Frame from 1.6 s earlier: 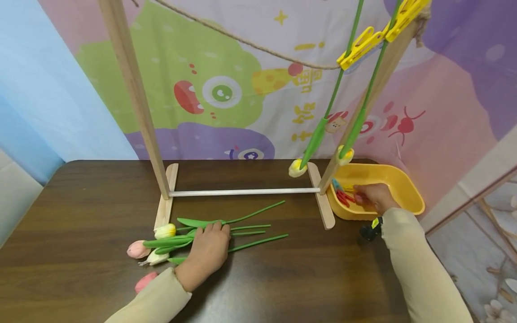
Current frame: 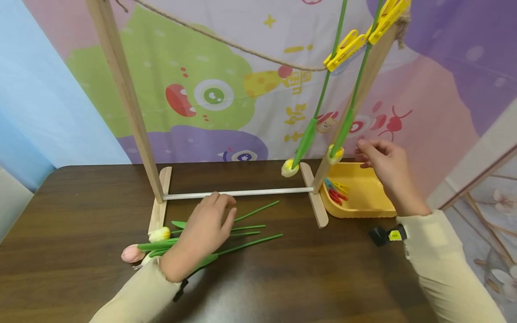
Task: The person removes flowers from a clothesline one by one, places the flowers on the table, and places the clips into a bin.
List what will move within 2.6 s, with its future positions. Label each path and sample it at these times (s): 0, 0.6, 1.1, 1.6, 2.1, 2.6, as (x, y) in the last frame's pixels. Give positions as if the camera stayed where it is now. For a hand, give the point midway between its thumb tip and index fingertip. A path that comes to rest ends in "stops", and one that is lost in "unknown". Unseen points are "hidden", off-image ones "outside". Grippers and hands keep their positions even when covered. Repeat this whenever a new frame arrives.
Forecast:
left hand: (233, 206) (250, 175) (265, 159) (286, 141) (299, 121) (309, 111)
right hand: (350, 144) (345, 120) (342, 111) (339, 97) (336, 81) (344, 63)

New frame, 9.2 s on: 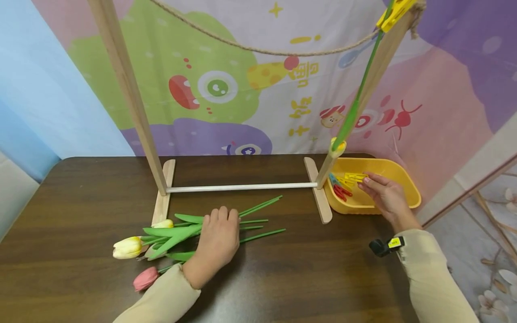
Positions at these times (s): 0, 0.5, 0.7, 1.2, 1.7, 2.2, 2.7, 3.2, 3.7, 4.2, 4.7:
yellow clothespin: (355, 178) (352, 180) (350, 180) (349, 180) (344, 183) (342, 184) (341, 184) stops
yellow tulip with green stem: (189, 231) (191, 235) (193, 243) (193, 242) (193, 241) (193, 242) (193, 242) (193, 242) (183, 241) (183, 241) hidden
left hand: (234, 218) (237, 227) (236, 230) (236, 232) (236, 233) (237, 234) (239, 232) (241, 229) (250, 216) (276, 179) (317, 133)
right hand: (356, 176) (353, 177) (354, 177) (351, 177) (346, 179) (341, 183) (340, 187) (338, 186) (349, 169) (367, 137) (392, 86)

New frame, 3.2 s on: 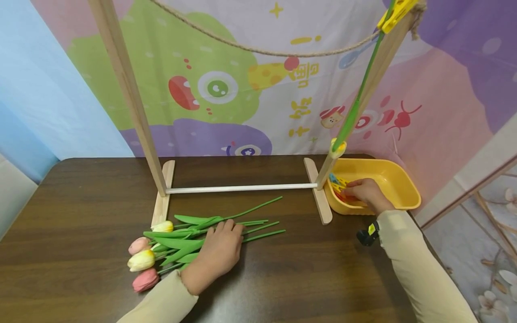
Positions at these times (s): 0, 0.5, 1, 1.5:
left hand: (241, 230) (250, 217) (276, 180) (317, 134)
right hand: (338, 187) (349, 170) (367, 138) (393, 87)

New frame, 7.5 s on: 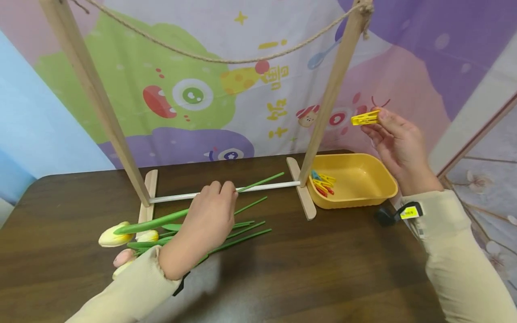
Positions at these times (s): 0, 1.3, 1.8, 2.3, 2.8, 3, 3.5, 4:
yellow clothespin: (366, 118) (339, 172) (339, 176) (335, 178) (331, 182) (328, 181) stops
yellow tulip with green stem: (179, 215) (164, 247) stops
left hand: (231, 196) (209, 228) (210, 231) stops
right hand: (367, 115) (339, 167) (339, 172) (334, 172) (331, 176) (329, 179) (326, 186) (325, 187)

